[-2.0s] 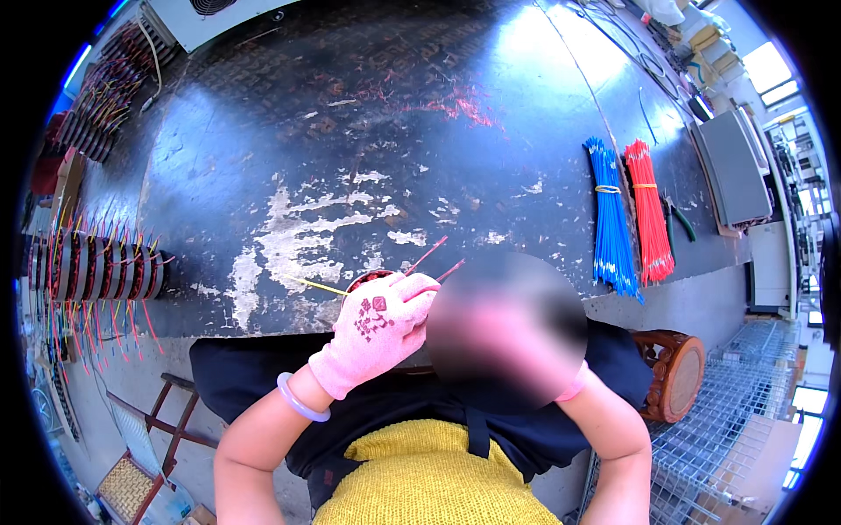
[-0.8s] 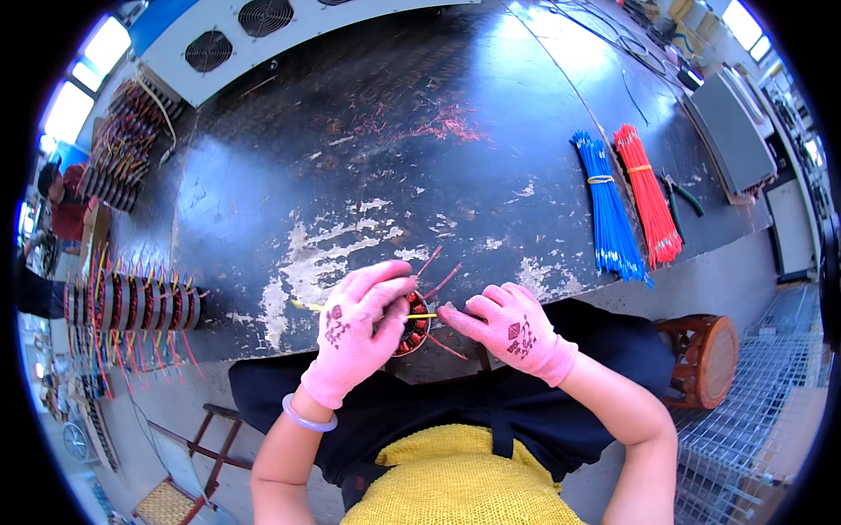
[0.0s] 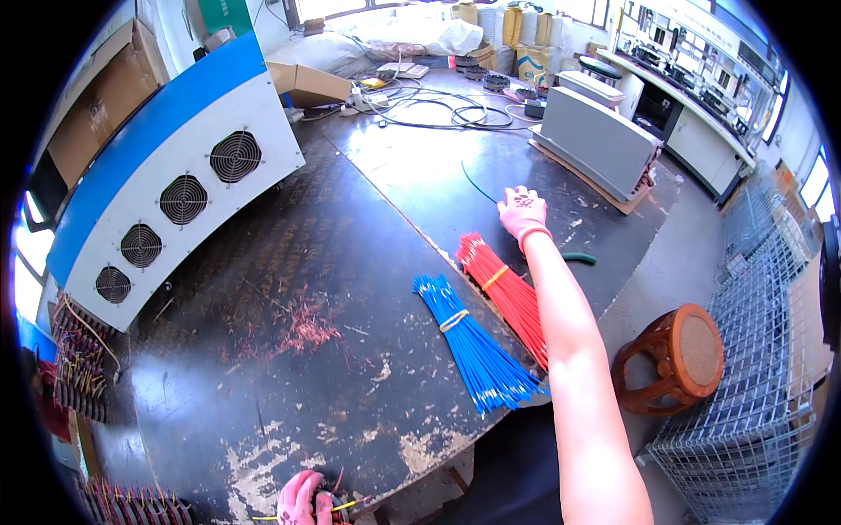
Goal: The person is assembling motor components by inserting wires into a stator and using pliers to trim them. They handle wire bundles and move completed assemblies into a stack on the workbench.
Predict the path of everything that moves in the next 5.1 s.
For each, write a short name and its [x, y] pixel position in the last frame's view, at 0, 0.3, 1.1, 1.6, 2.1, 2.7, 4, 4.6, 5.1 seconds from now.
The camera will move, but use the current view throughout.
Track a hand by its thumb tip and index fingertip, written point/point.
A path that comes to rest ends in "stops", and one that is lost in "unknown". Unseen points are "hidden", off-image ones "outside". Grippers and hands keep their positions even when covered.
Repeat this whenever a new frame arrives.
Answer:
single blue wire: [477, 186] [462, 229] outside outside outside outside outside outside outside
single yellow wire: [309, 516] [312, 511] [321, 493] [327, 482] stops
left hand: [324, 493]/[315, 470] [329, 497]/[318, 473] outside outside outside outside outside outside outside
right hand: [500, 206]/[510, 198] [488, 199]/[491, 199] outside outside outside outside outside outside outside

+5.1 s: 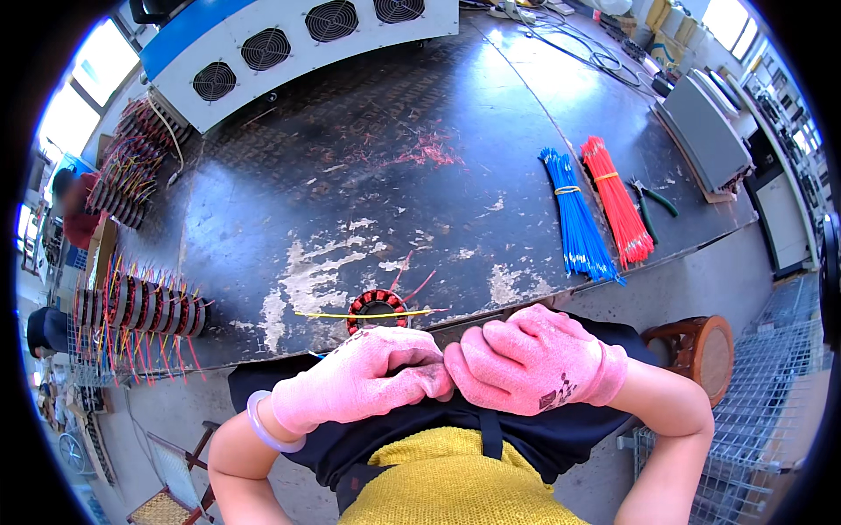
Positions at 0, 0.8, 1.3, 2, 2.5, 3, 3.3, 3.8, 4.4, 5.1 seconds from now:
single blue wire: [374, 364] [379, 354] [359, 355] [380, 341] [362, 335] [408, 307] [424, 303] [448, 332] [416, 329] [392, 330]
green-handled cutting pliers: [649, 205] [649, 205] [649, 205] [649, 205] [649, 205] [643, 204] [683, 213] [541, 341] [496, 381] [492, 369]
left hand: [436, 387]/[441, 390] [434, 385]/[433, 365] [416, 361]/[432, 348] [446, 367]/[443, 349] [411, 343]/[419, 327] [450, 311]/[458, 296] [466, 310]/[465, 305] [486, 319]/[487, 342] [455, 336]/[464, 311] [445, 346]/[467, 311]
right hand: [480, 370]/[458, 354] [471, 375]/[461, 343] [489, 358]/[483, 378] [472, 361]/[468, 331] [640, 229]/[648, 217] [638, 216]/[661, 202] [677, 210]/[673, 214] [546, 383]/[516, 349] [513, 422]/[468, 392] [497, 413]/[478, 372]

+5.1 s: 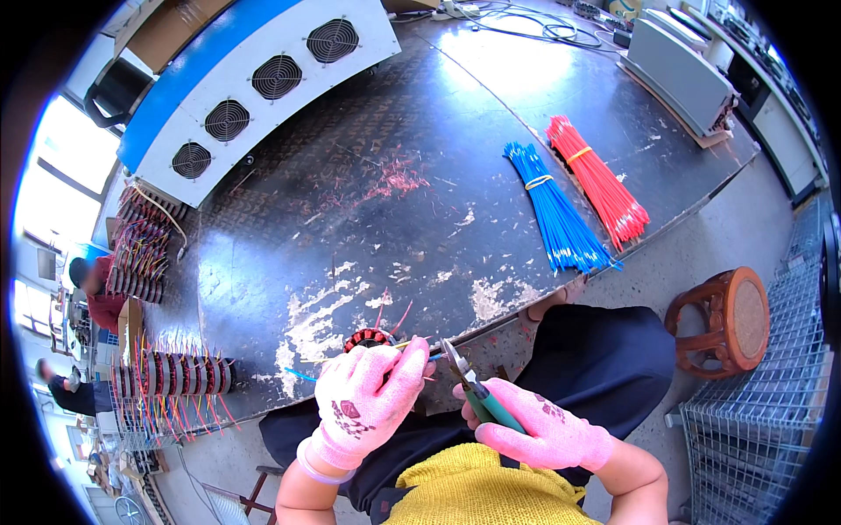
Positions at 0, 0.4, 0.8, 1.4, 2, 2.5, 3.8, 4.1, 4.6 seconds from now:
single blue wire: [361, 371] [358, 378] [347, 401] [345, 401] [342, 399] [341, 396] [320, 388] [308, 403] [406, 381]
green-handled cutting pliers: [477, 390] [480, 396] [481, 403] [469, 391] [471, 391] [473, 387] [501, 379] [633, 211] [637, 186]
left hand: [421, 377]/[426, 343] [424, 377]/[429, 352] [408, 402]/[401, 388] [414, 403]/[401, 394] [410, 405]/[404, 395] [403, 404]/[407, 391] [390, 403]/[403, 387] [357, 409]/[383, 390] [388, 441]/[394, 427]
right hand: [480, 435]/[461, 396] [479, 433]/[470, 416] [480, 434]/[478, 391] [491, 418]/[485, 356] [504, 410]/[488, 358] [510, 406]/[490, 355] [527, 403]/[522, 354] [624, 236]/[640, 204] [516, 303]/[496, 223]

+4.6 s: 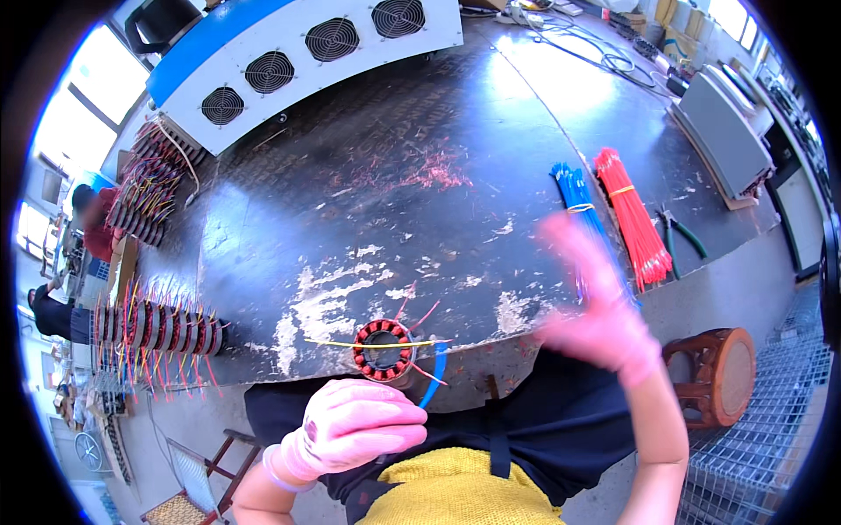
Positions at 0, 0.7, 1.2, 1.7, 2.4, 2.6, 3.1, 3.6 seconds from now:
copper-wound stator ring: [384, 350] [384, 350] [384, 350] [384, 350] [403, 343] [404, 343] [397, 342] [389, 332]
single blue wire: [435, 382] [357, 390] [380, 337] [369, 348] [386, 347] stops
left hand: [404, 440]/[416, 428] [393, 399]/[398, 370] [413, 327]/[409, 310] [403, 338]/[404, 320] [419, 338]/[424, 327] [419, 335]/[424, 326] [436, 335]/[432, 324] [443, 341]/[439, 328]
right hand: [550, 323]/[550, 242] [416, 387]/[421, 383] [436, 330]/[437, 317] [442, 335]/[442, 325] [451, 327]/[446, 320] [450, 325]/[445, 318] stops

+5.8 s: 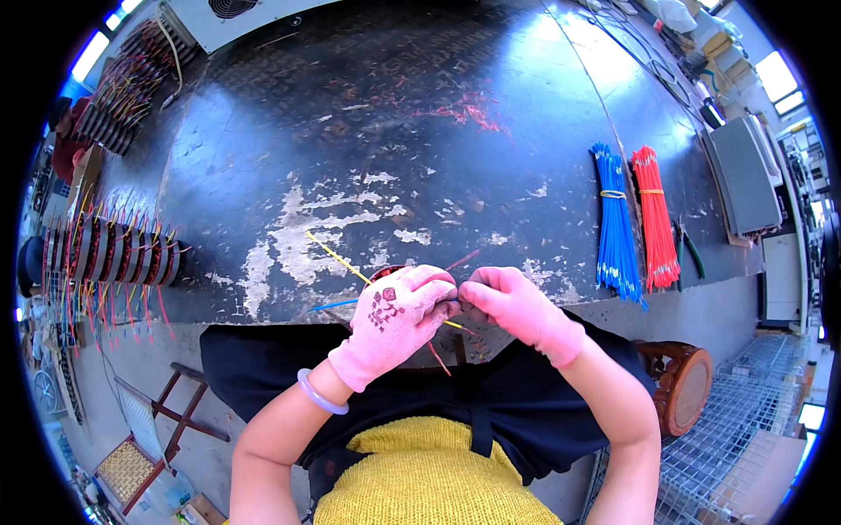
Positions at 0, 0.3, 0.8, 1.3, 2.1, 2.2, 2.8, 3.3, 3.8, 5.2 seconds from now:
copper-wound stator ring: [390, 280] [389, 281] [389, 282] [390, 281] [392, 282] [392, 281] [422, 323] [428, 305] [396, 311] [430, 306]
single blue wire: [374, 302] [374, 303] [373, 304] [373, 303] [374, 304] [374, 304] [429, 302] [439, 302] [349, 320] [425, 318]
single yellow wire: [373, 282] [373, 285] [372, 286] [373, 285] [376, 286] [376, 286] [387, 293] [389, 297] [390, 291] [397, 291]
left hand: [442, 306]/[448, 295] [442, 308]/[448, 297] [446, 308]/[450, 298] [444, 310]/[449, 299] [448, 313]/[450, 302] [450, 314]/[452, 302] [424, 301]/[436, 277] [419, 293]/[439, 267] [440, 302]/[461, 273] [515, 336]/[527, 301]
right hand: [461, 298]/[466, 303] [470, 308]/[479, 283] [470, 314]/[470, 294] [467, 313]/[470, 291] [472, 311]/[470, 313] [480, 317]/[478, 294] [468, 321]/[443, 297] [664, 272]/[672, 272] [671, 263]/[674, 266] [629, 354]/[652, 347]

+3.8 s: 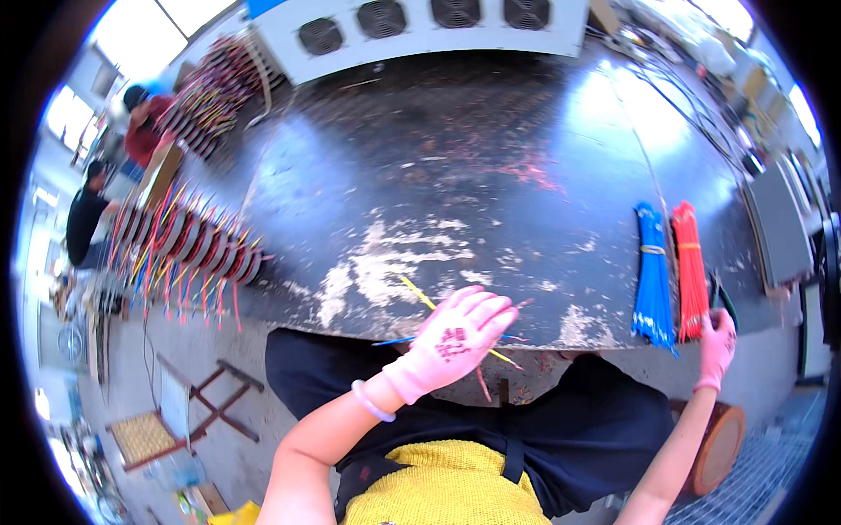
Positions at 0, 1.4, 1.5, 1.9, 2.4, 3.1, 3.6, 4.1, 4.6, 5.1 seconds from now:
copper-wound stator ring: [455, 337] [485, 326] [489, 324] [489, 324] [474, 334] [460, 328] [456, 323] stops
single blue wire: [414, 340] [481, 331] [481, 331] [481, 331] [426, 319] [415, 315] [415, 308] stops
single red wire: hidden [642, 296] [457, 338] [432, 309] [438, 312] [434, 318] [433, 318] stops
single yellow wire: [451, 322] [462, 313] [462, 313] [462, 313] [448, 308] [450, 312] [448, 305] stops
left hand: [492, 336]/[513, 312] [550, 361]/[560, 329] [556, 378]/[580, 365] [471, 312]/[492, 286] [480, 316]/[491, 304] [493, 326]/[495, 314] [496, 330]/[499, 319] stops
right hand: [705, 313]/[708, 316] [648, 384]/[666, 377] [578, 403]/[608, 390] [515, 313]/[520, 308] [508, 327]/[510, 320] [514, 316]/[511, 309] [518, 336]/[518, 303] [520, 333]/[514, 329] [516, 330]/[524, 317] [515, 341]/[516, 330]

